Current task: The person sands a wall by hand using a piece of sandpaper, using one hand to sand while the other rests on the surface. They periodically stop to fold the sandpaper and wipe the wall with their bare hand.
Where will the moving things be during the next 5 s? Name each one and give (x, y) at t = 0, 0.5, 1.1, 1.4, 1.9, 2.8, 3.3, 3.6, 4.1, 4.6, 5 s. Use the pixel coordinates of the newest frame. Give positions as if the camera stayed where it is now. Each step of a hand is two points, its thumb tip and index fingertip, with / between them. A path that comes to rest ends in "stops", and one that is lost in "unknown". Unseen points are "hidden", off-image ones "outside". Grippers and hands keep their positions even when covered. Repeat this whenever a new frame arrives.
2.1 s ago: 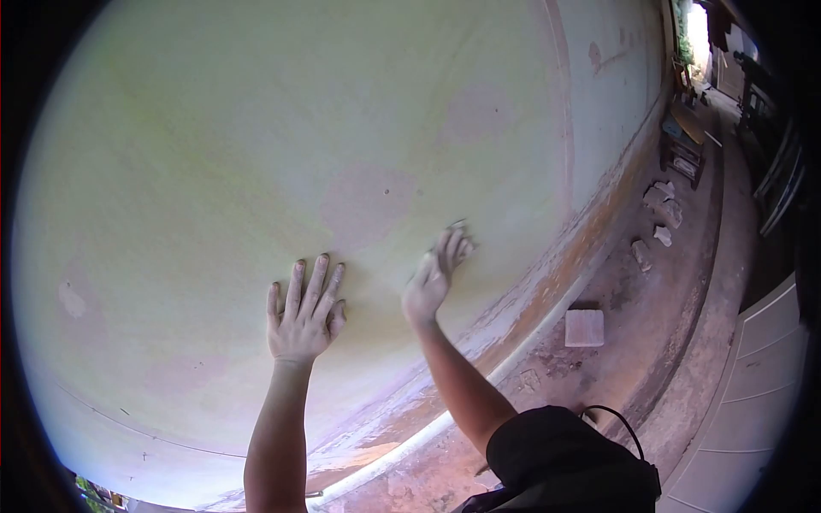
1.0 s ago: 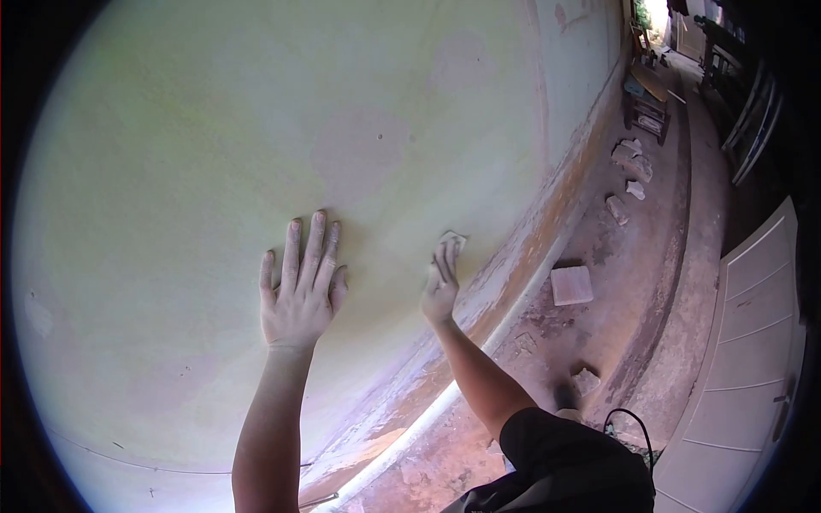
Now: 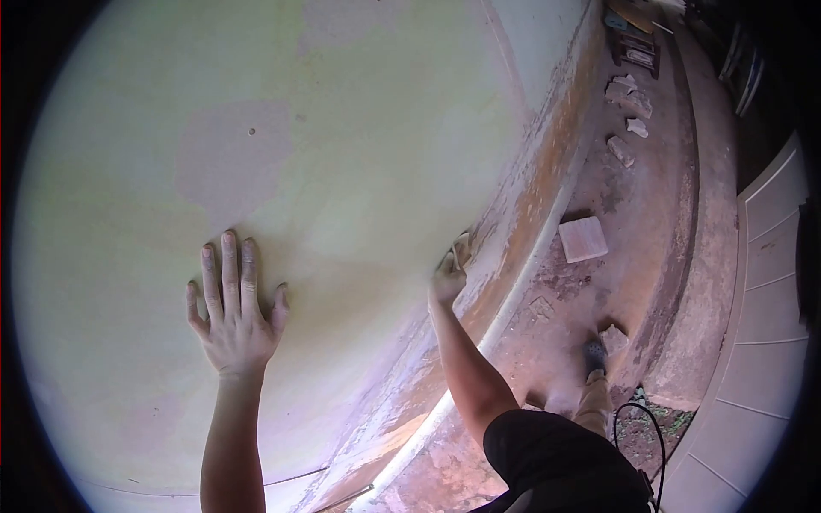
small piece of sandpaper: (460, 246) (460, 250) (437, 199) (415, 207) (466, 178) (494, 153) (480, 162) (499, 163) (502, 124) (510, 125) (492, 131)
left hand: (274, 282)/(244, 240) (278, 286)/(246, 242) (278, 282)/(244, 241) (277, 283)/(246, 242) (283, 281)/(251, 241) (357, 186)/(321, 158) (354, 194)/(318, 167) (354, 193)/(323, 161) (353, 194)/(328, 165) stops
right hand: (441, 248)/(441, 237) (445, 256)/(445, 250) (413, 221)/(426, 191) (382, 233)/(399, 199) (452, 180)/(469, 164) (477, 160)/(487, 147) (460, 174)/(479, 161) (498, 156)/(506, 158) (502, 117)/(506, 115) (501, 129)/(504, 131) (484, 137)/(488, 129)

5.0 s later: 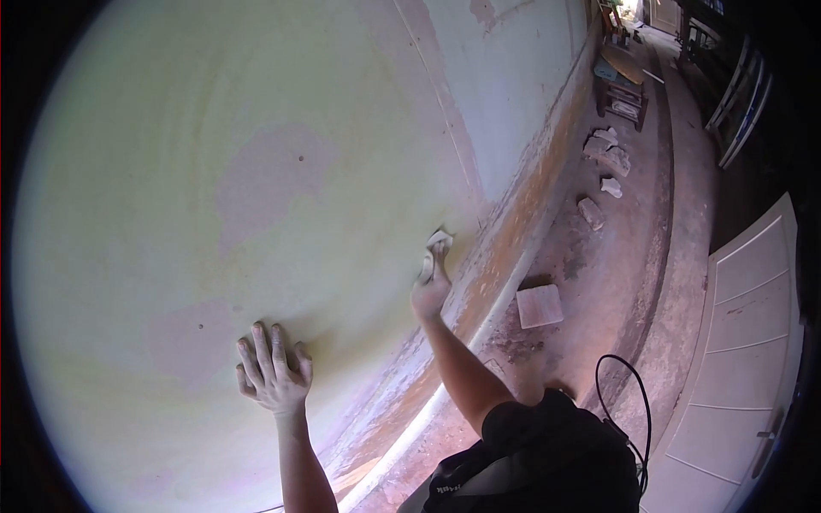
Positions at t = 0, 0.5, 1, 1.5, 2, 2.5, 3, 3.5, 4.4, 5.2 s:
small piece of sandpaper: (437, 248) (405, 266) (372, 301) (410, 248) (414, 253) (434, 223) (381, 250) (368, 244) (299, 241) (374, 4)
left hand: (293, 343)/(270, 325) (295, 344)/(272, 326) (296, 343)/(274, 327) (297, 344)/(274, 326) (300, 347)/(276, 327) (252, 375)/(236, 346) (245, 366)/(229, 339) (245, 371)/(228, 346) (302, 370)/(243, 341) (192, 333)/(113, 297)
right hand: (428, 257)/(435, 244) (400, 295)/(399, 270) (350, 334)/(359, 308) (393, 256)/(408, 235) (393, 265)/(395, 247) (421, 216)/(442, 203) (365, 268)/(377, 241) (354, 264)/(363, 236) (287, 291)/(268, 257) (343, 35)/(330, 9)

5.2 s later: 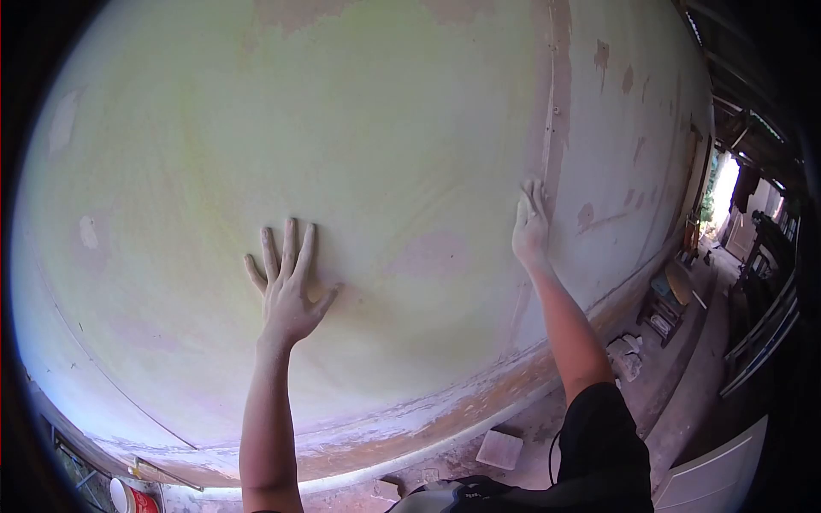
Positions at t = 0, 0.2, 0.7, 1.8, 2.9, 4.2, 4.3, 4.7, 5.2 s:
small piece of sandpaper: (534, 196) (470, 173) (466, 28) (461, 38) (430, 126) (345, 244) (390, 265) (343, 229) (334, 223)
left hand: (335, 290)/(310, 228) (340, 269)/(329, 190) (283, 199)/(275, 144) (275, 204)/(275, 151) (276, 221)/(281, 174) (274, 298)/(253, 270) (276, 305)/(255, 276) (277, 306)/(256, 280) (277, 309)/(261, 282)
right hand: (509, 203)/(512, 181) (448, 200)/(441, 171) (443, 47)/(438, 12) (437, 66)/(430, 31) (425, 161)/(397, 145) (325, 282)/(314, 256) (366, 297)/(360, 276) (320, 268)/(313, 243) (307, 261)/(303, 239)

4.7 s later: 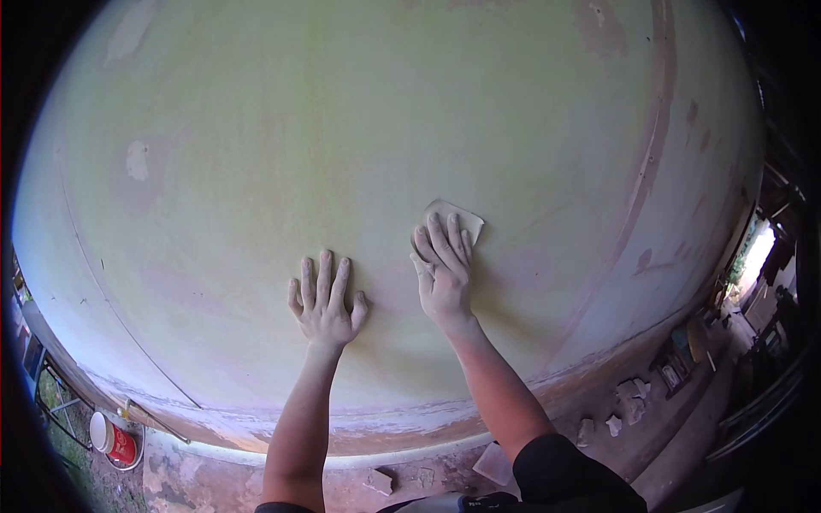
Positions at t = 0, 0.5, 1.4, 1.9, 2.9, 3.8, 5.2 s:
small piece of sandpaper: (453, 227) (449, 220) (517, 300) (480, 276) (369, 273) (363, 296) (466, 223)
left hand: (355, 291)/(340, 258) (354, 293)/(345, 262) (336, 325)/(337, 296) (297, 290)/(280, 254) (270, 304)/(266, 274) (273, 306)/(275, 278) (274, 304)/(276, 279)
right hand: (419, 261)/(418, 234) (408, 251)/(409, 227) (496, 305)/(507, 289) (452, 278)/(470, 258) (343, 289)/(345, 268) (335, 313)/(342, 289) (441, 224)/(456, 207)

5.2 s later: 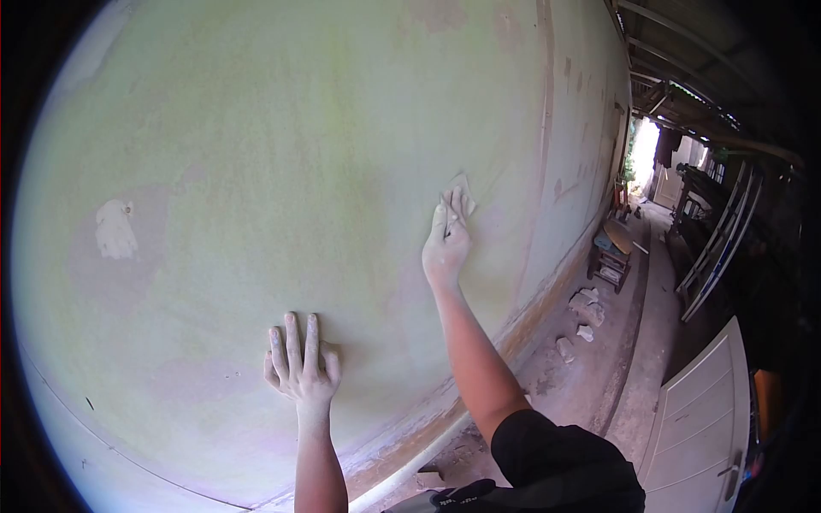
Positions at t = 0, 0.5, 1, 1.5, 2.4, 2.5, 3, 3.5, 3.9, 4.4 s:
small piece of sandpaper: (458, 201) (455, 206) (453, 189) (450, 218) (401, 333) (429, 301) (439, 313) (450, 292) stops
left hand: (315, 345)/(309, 317) (337, 352)/(310, 311) (338, 356)/(309, 312) (338, 356)/(309, 312) (318, 303)/(338, 256) (320, 305)/(341, 262) (331, 310)/(355, 274) (361, 296)/(376, 271) (348, 305)/(364, 282) (342, 312)/(359, 287)
right hand: (440, 208)/(442, 193) (439, 211)/(444, 195) (431, 195)/(436, 179) (428, 227)/(433, 210) (378, 347)/(393, 325) (411, 308)/(426, 292) (422, 320)/(430, 309) (434, 300)/(439, 290) (433, 304)/(442, 293) (434, 305)/(437, 297)

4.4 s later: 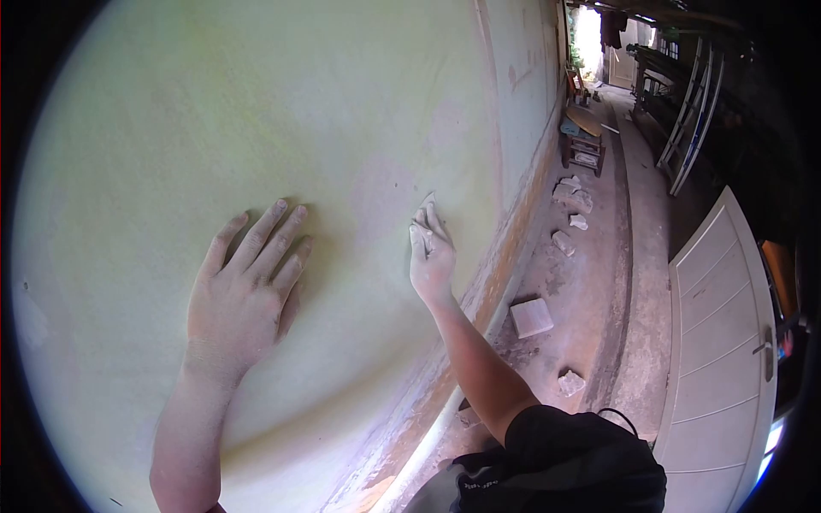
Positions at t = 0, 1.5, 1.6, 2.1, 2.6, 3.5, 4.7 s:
small piece of sandpaper: (426, 214) (383, 205) (385, 238) (385, 247) (394, 272) (448, 257) (401, 270)
left hand: (291, 282)/(301, 243) (302, 276)/(310, 243) (302, 271)/(316, 235) (282, 260)/(290, 220) (283, 272)/(291, 237) (298, 301)/(312, 274) (328, 325)/(338, 301)
right hand: (411, 233)/(411, 223) (356, 235)/(355, 216) (360, 268)/(360, 250) (363, 275)/(358, 257) (375, 301)/(373, 282) (441, 254)/(452, 241) (387, 292)/(385, 269)

